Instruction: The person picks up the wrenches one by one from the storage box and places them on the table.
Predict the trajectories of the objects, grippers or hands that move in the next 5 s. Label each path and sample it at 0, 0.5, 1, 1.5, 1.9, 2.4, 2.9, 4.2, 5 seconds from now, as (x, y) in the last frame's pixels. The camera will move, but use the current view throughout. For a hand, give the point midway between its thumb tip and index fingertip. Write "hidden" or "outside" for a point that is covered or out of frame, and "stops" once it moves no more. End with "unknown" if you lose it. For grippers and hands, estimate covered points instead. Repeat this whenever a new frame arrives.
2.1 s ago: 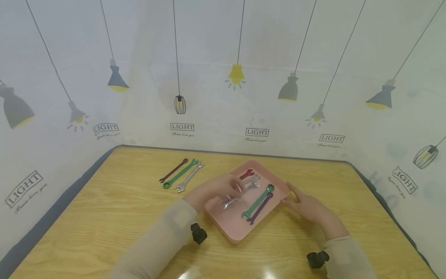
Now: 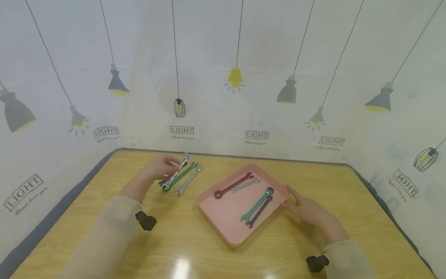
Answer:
shiny silver wrench: (177, 170) (171, 167) (166, 168) stops
left hand: (183, 165) (176, 164) (173, 165) (174, 168) (173, 167) (174, 164) (187, 163) (243, 181) (259, 194)

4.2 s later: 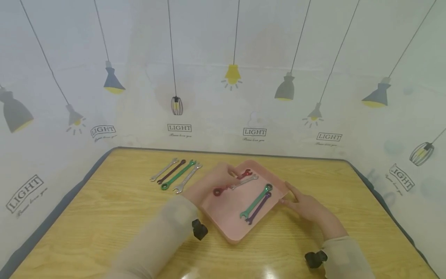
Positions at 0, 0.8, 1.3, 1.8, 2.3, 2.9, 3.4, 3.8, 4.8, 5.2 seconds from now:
green ratchet wrench: (256, 201) (256, 201) (256, 201) (256, 201) (256, 200) (254, 198) (252, 196) (246, 193) (197, 197) (174, 203)
left hand: (241, 178) (258, 191) (260, 196) (259, 198) (257, 198) (256, 196) (252, 191) (247, 187) (199, 191) (178, 197)

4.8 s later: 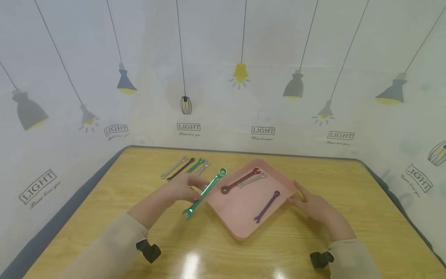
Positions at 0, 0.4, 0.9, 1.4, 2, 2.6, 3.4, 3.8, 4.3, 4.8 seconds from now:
green ratchet wrench: (205, 194) (183, 200) (167, 207) (163, 209) stops
left hand: (207, 188) (187, 194) (172, 202) (166, 205) (166, 206) (183, 190) (240, 191) (258, 185) (266, 179) (271, 187)

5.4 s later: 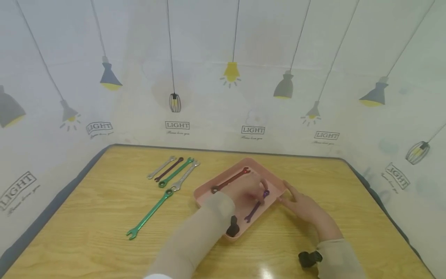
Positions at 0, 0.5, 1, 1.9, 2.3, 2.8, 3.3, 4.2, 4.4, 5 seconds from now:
purple wrench: (257, 206) (257, 206) (255, 205) (254, 200) (256, 195) (242, 188) (218, 193) (162, 204) (151, 208) (138, 207)
left hand: (264, 193) (264, 194) (262, 193) (261, 189) (261, 181) (250, 174) (228, 178) (178, 188) (168, 190) (153, 191)

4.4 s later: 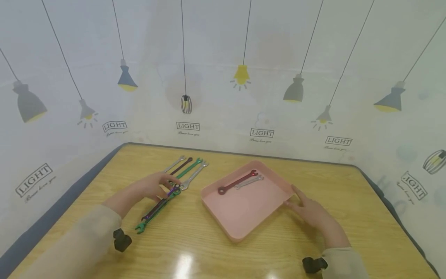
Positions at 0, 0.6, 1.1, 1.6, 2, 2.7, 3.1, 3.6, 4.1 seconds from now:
purple wrench: (160, 205) (148, 204) stops
left hand: (177, 188) (163, 188) (161, 188) (161, 188) (161, 188) (180, 176) (207, 166) (230, 164) (249, 164)

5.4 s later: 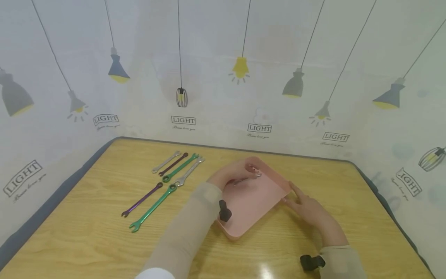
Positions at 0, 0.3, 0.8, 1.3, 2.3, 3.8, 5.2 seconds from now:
small silver wrench: (249, 179) (249, 181) (251, 188) (251, 188) (248, 186) (229, 178) (159, 184)
left hand: (258, 170) (255, 175) (254, 183) (253, 184) (252, 184) (231, 175) (167, 179)

